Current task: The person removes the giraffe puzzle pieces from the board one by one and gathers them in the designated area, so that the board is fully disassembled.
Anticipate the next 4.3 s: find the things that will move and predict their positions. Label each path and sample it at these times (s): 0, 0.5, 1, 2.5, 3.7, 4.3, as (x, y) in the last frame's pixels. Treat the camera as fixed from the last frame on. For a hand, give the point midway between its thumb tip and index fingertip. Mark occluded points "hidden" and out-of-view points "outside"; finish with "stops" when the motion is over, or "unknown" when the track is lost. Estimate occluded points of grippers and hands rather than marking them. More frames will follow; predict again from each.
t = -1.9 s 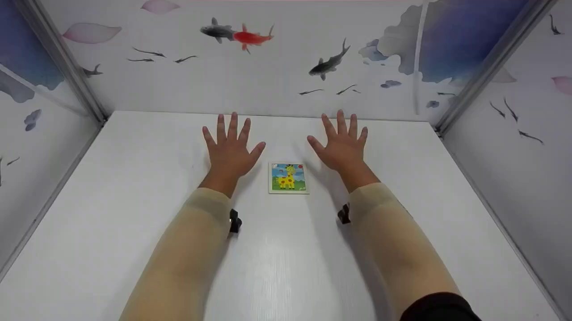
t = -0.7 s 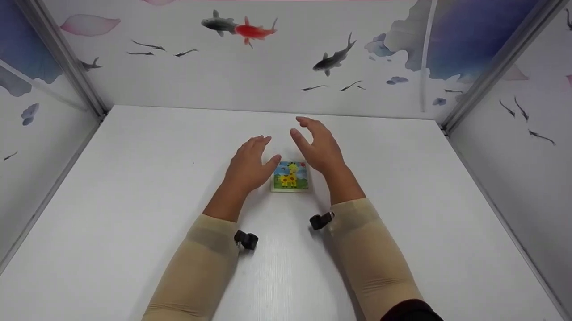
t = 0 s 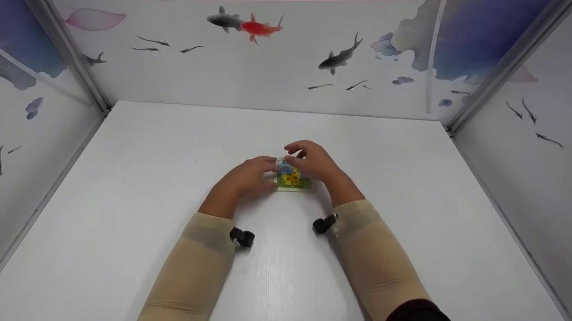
blue sky corner puzzle piece: (282, 166) (282, 167) (282, 167) (283, 165) (331, 162) (331, 162)
right hand: (290, 155) (288, 167) (286, 169) (291, 161) (340, 158) (339, 157)

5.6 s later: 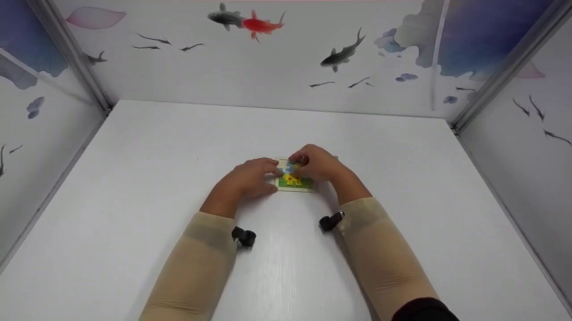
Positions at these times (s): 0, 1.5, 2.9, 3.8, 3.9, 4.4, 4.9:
giraffe head puzzle piece: (293, 164) (293, 166) (325, 145) (351, 161) (351, 161) (350, 160) hidden
right hand: (295, 167) (297, 166) (331, 149) (358, 159) (358, 160) (354, 157) (321, 156)

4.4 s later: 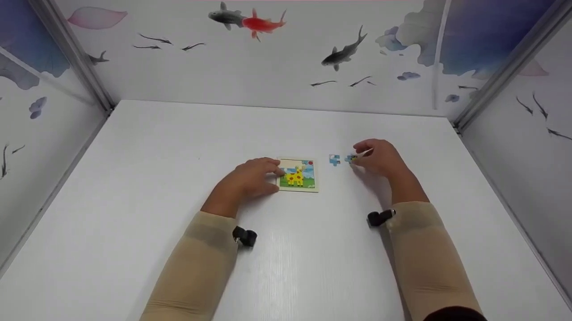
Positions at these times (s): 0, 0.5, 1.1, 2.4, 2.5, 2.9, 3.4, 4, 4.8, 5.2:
sky puzzle piece with red mark: (308, 164) (308, 164) (307, 164) (307, 165) (307, 165) (309, 164) (315, 157) (361, 151) (373, 161) (372, 161)
right hand: (355, 156) (323, 156) (310, 164) (309, 170) (309, 168) (312, 165) (319, 158) (365, 153) (378, 161) (370, 155)

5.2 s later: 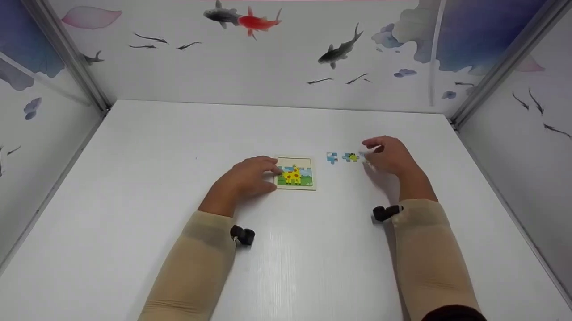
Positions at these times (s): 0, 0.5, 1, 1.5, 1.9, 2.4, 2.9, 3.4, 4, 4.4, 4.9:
sky and giraffe rump puzzle piece: (285, 172) (285, 172) (285, 172) (283, 171) (284, 171) (284, 171) (284, 170) (284, 168) (305, 162) (331, 162) (335, 171)
right hand: (367, 152) (328, 153) (292, 158) (292, 172) (292, 174) (293, 172) (293, 170) (293, 167) (314, 161) (338, 162) (344, 171)

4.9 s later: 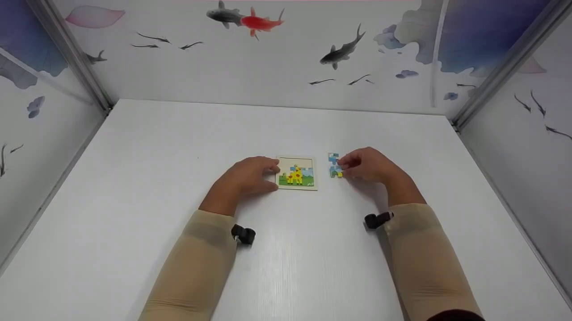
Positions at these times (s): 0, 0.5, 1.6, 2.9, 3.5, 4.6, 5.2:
yellow giraffe body puzzle piece: (297, 173) (297, 173) (296, 173) (296, 171) (300, 166) (355, 174) (354, 174)
right hand: (345, 171) (344, 172) (302, 172) (301, 171) (307, 165) (361, 174) (359, 175)

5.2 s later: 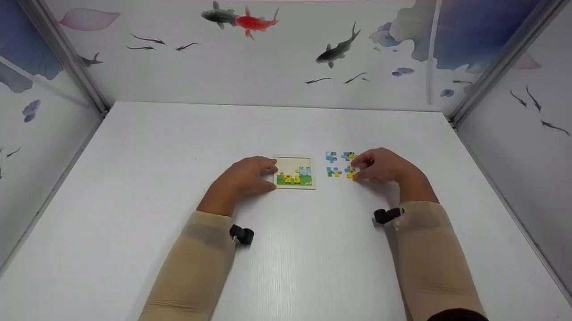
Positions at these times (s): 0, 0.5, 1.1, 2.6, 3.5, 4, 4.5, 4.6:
sky and grass puzzle piece: (305, 171) (305, 171) (303, 171) (305, 170) (306, 166) (344, 159) (368, 169) (369, 171)
right hand: (356, 174) (332, 169) (307, 171) (309, 173) (311, 168) (347, 160) (373, 170) (374, 172)

